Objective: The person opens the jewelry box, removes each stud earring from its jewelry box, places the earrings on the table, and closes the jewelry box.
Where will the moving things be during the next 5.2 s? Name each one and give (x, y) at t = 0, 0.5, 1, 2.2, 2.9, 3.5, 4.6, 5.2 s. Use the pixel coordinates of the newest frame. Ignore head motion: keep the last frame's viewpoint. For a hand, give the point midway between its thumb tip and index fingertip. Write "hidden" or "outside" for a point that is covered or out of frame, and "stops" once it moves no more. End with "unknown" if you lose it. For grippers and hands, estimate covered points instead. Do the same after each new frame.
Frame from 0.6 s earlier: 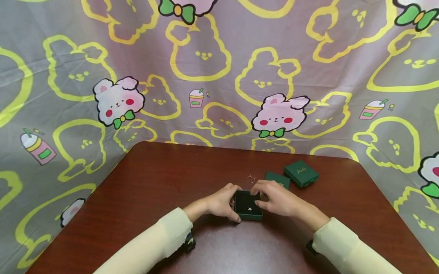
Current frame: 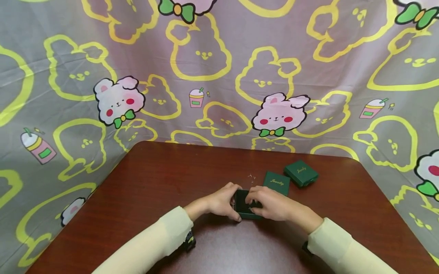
right hand: (248, 209) (249, 210) (250, 212) (251, 213) (251, 210) (251, 207) (256, 202) (261, 198)

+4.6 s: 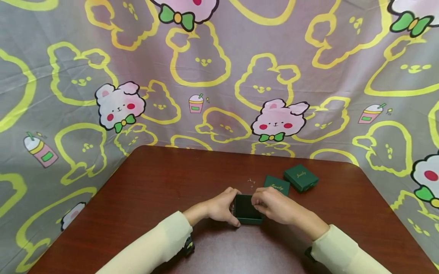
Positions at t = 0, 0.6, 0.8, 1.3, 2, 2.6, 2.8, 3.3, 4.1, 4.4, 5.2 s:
small silver stud earring: (253, 205) (260, 202) (260, 202) (261, 200) (261, 193) (257, 187) stops
right hand: (254, 209) (259, 205) (260, 205) (261, 203) (261, 195) (257, 188) (255, 186) (254, 184) (264, 183) (269, 182) (272, 187)

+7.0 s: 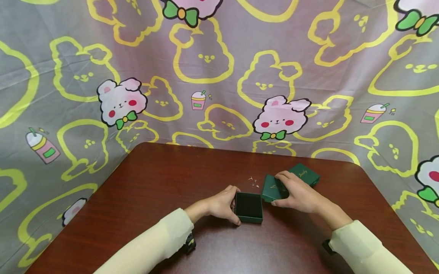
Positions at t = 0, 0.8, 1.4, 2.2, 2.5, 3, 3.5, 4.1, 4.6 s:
green jewelry box lid with gold lettering: (274, 187) (262, 194) (251, 199) (248, 203) (248, 204) (249, 205) stops
right hand: (273, 190) (260, 197) (249, 203) (243, 207) (243, 209) (253, 205) (254, 209) stops

